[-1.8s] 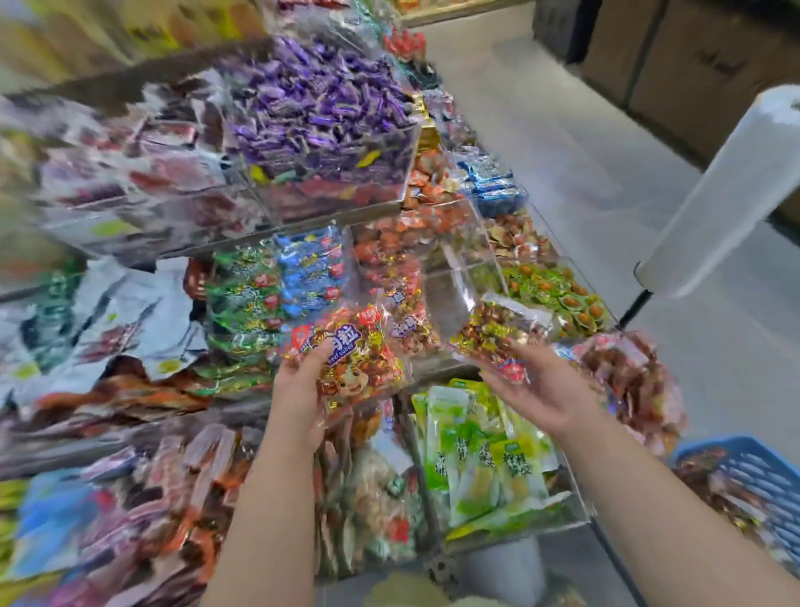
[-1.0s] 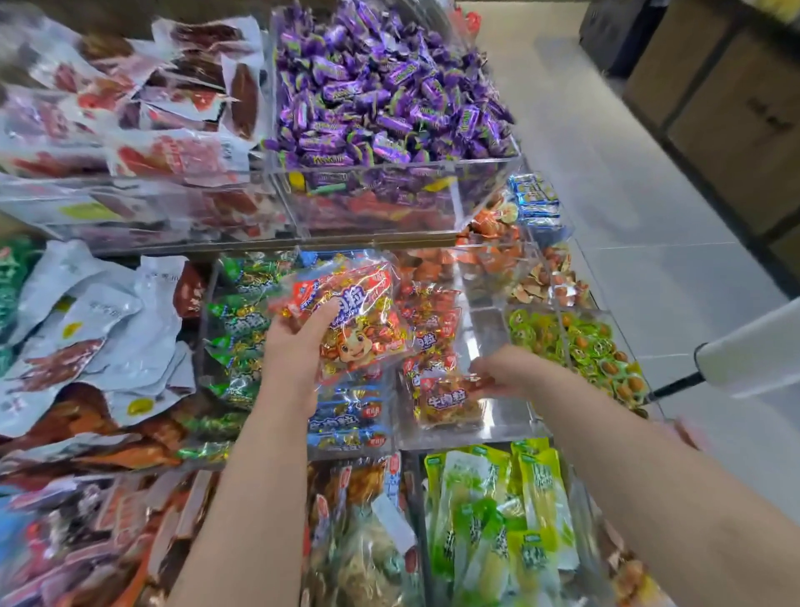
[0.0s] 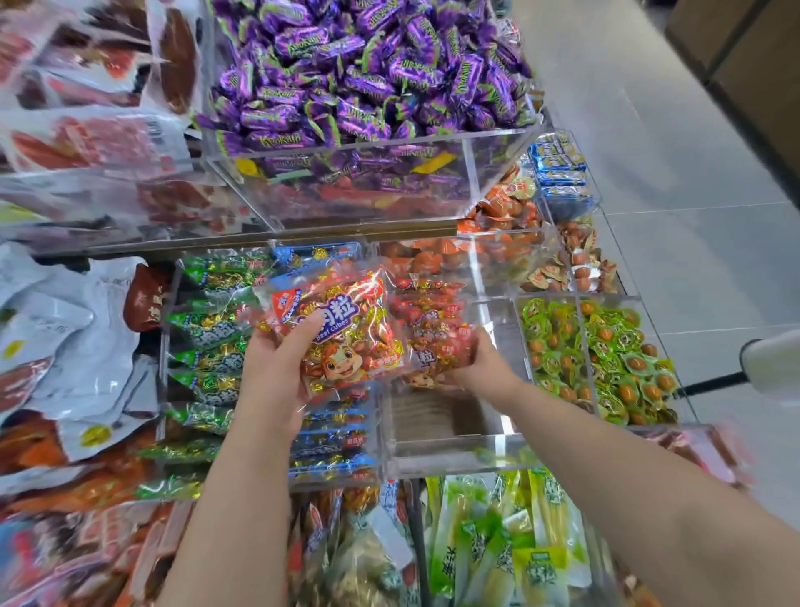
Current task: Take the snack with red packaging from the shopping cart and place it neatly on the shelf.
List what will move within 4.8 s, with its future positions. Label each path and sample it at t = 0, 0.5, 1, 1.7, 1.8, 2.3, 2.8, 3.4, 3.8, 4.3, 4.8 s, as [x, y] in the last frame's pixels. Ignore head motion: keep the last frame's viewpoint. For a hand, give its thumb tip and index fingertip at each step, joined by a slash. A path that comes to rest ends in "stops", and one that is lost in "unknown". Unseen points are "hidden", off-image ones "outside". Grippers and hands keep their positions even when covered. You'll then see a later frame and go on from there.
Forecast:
red beef-cube snack packet: [438, 357] [434, 361] [449, 374] [433, 359] stops
red beef-cube snack packet: [340, 330] [359, 346] [382, 366] [436, 407] [433, 410] [434, 369] [424, 382] [433, 387] stops
red beef-cube snack packet: hidden hidden hidden [351, 336] [355, 337] [356, 343] [353, 342] [397, 369] [436, 394] [434, 402] [434, 415]
left hand: [322, 311]/[308, 312] [342, 331]/[330, 316] [364, 346]/[352, 326] [343, 303]/[333, 307] [355, 309]/[339, 307] [363, 328]/[339, 316] [355, 326]/[340, 312] [394, 345]/[367, 309] [388, 315]/[366, 285] [387, 344]/[338, 281] [386, 342]/[337, 280]
right hand: [439, 385]/[457, 342] [432, 391]/[455, 336] [449, 410]/[488, 341] [455, 407]/[459, 382] [440, 414]/[450, 385] [432, 364]/[450, 352] [411, 391]/[465, 355] [486, 331]/[481, 310] [456, 398]/[457, 372] [447, 419]/[467, 352] [456, 438]/[455, 375]

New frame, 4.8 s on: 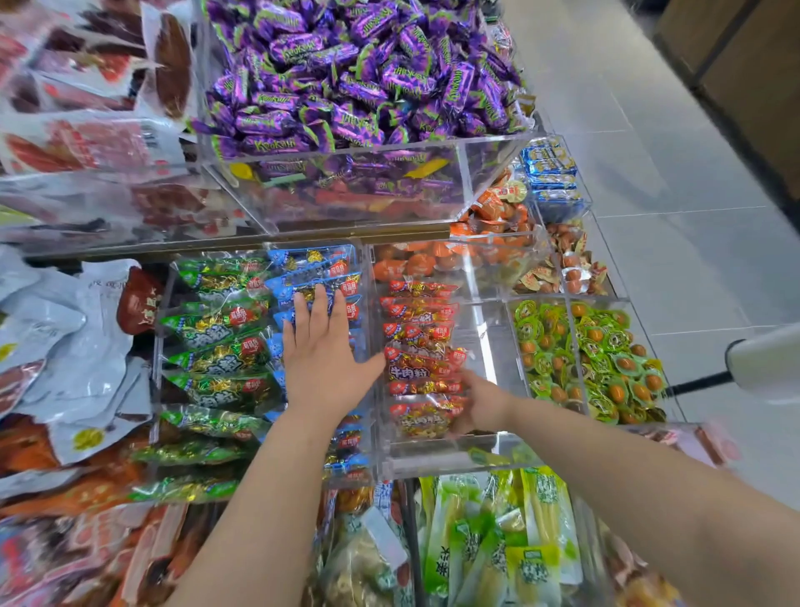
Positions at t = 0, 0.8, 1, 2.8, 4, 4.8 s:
left hand: [381, 344]/[332, 282] [382, 344]/[334, 282] [381, 345]/[335, 283] outside outside outside
right hand: [450, 439]/[449, 376] [451, 319]/[462, 313] [427, 318]/[442, 301] outside outside outside

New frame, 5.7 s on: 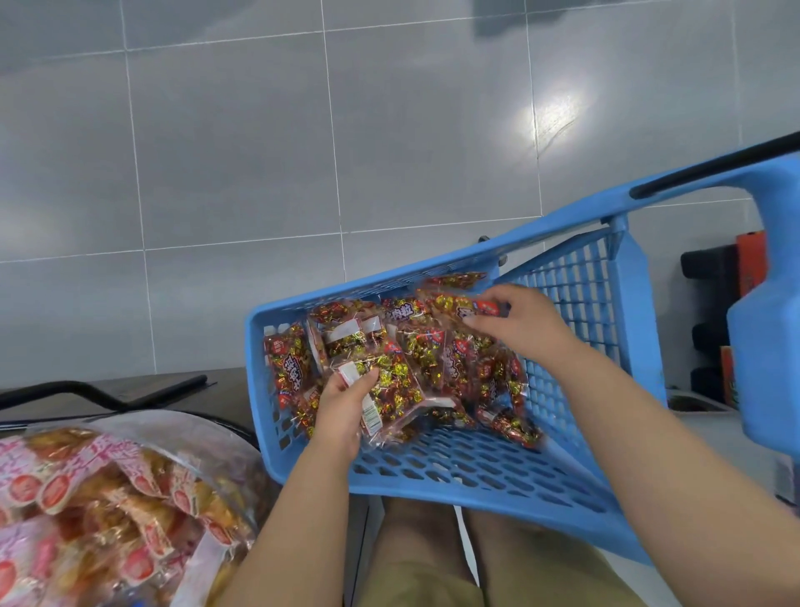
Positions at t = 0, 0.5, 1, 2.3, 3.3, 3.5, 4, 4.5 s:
red beef-cube snack packet: [388, 393] [377, 404] [313, 385] hidden hidden hidden hidden hidden
red beef-cube snack packet: [460, 307] [426, 373] [368, 390] [247, 591] outside hidden outside hidden
left hand: [380, 373]/[371, 365] [358, 342]/[386, 348] [357, 369]/[332, 374] outside/[203, 558] unknown
right hand: [463, 314]/[467, 303] [417, 355]/[414, 337] [422, 360]/[433, 321] [345, 504]/[344, 470] outside outside outside outside

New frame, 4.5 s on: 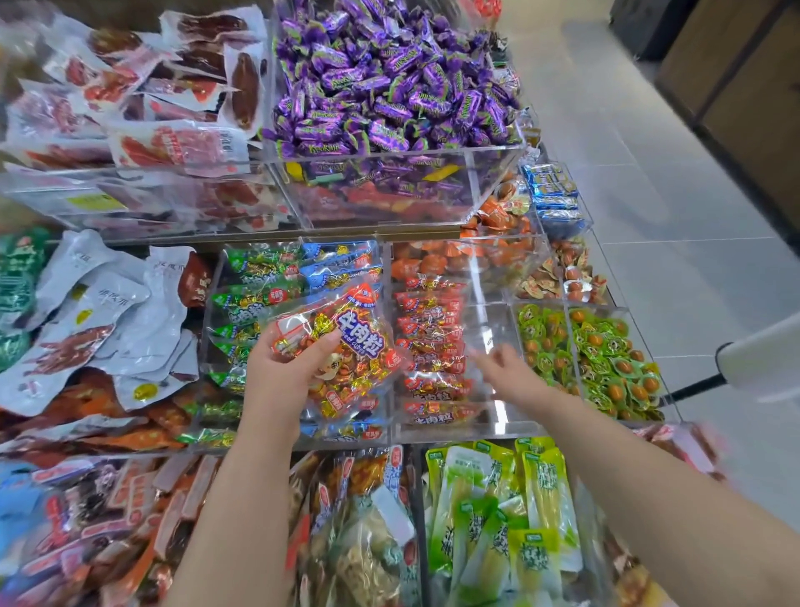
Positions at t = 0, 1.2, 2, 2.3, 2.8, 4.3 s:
red beef-cube snack packet: hidden hidden [359, 347] [352, 338] [345, 345] [340, 329]
red beef-cube snack packet: [340, 349] [420, 336] [435, 382] [432, 383] [439, 395] [445, 398]
left hand: [340, 335]/[318, 313] [420, 315]/[395, 304] [345, 319]/[345, 324] [340, 313]/[339, 323] [329, 318]/[329, 324] [320, 305]/[319, 312]
right hand: [462, 348]/[476, 361] [431, 348]/[437, 314] [454, 408]/[434, 400] [447, 409]/[427, 394] [437, 417]/[466, 353] [446, 311]/[443, 331]

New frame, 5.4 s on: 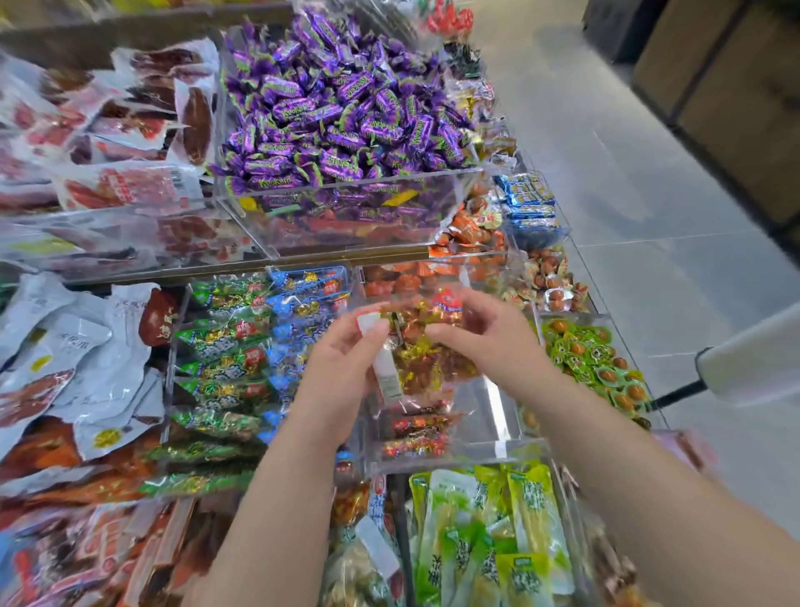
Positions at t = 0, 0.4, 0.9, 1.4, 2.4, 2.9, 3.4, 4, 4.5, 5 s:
red beef-cube snack packet: [419, 350] [438, 382] [445, 362] [477, 314] [460, 322] [466, 323] [472, 314] [464, 319] stops
left hand: [383, 323]/[394, 321] [411, 338]/[368, 299] [445, 373]/[442, 349] [376, 350]/[329, 297] [367, 343]/[327, 300] [371, 347]/[329, 299] [369, 348]/[326, 299] [374, 343]/[329, 298] [557, 502]/[565, 492] outside
right hand: [424, 324]/[427, 299] [463, 317]/[492, 356] [460, 366]/[466, 302] [490, 310]/[470, 280] [463, 313]/[484, 288] [442, 325]/[492, 324] [449, 313]/[491, 316] [468, 340]/[475, 338] [617, 546]/[619, 539] outside

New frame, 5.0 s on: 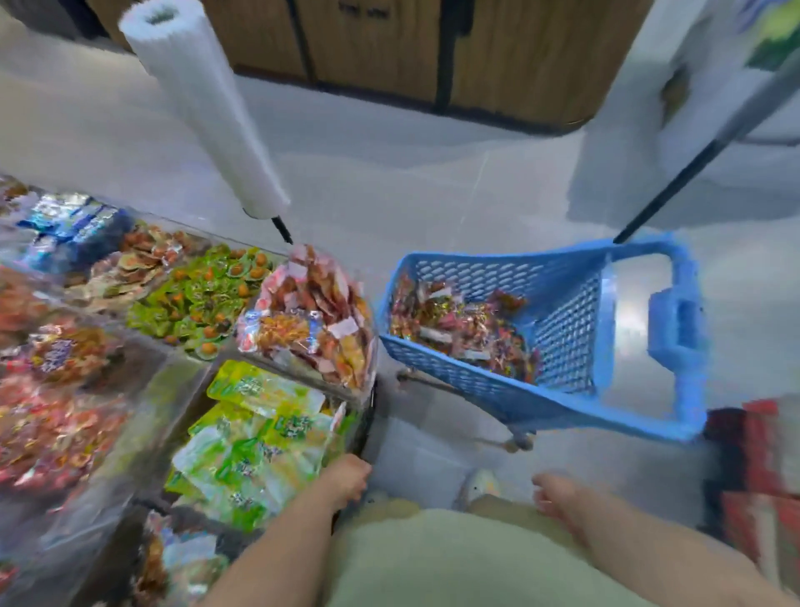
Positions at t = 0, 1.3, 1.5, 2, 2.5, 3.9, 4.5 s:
red beef-cube snack packet: hidden [482, 341] [475, 353] [502, 334] [474, 303] [448, 292] [430, 297]
red beef-cube snack packet: hidden [510, 323] [510, 323] [510, 323] [509, 322] [467, 318] [450, 322]
left hand: [367, 469]/[368, 474] [426, 308]/[428, 302] [426, 318]/[429, 322] [460, 317]/[457, 312] [469, 311]/[469, 302] [467, 302]/[460, 304] [450, 309]/[443, 304]
right hand: [539, 490]/[540, 492] [505, 347]/[507, 344] [481, 355]/[489, 354] [512, 327]/[510, 330] [519, 312]/[515, 329] [510, 313]/[518, 315] [512, 317]/[519, 315]

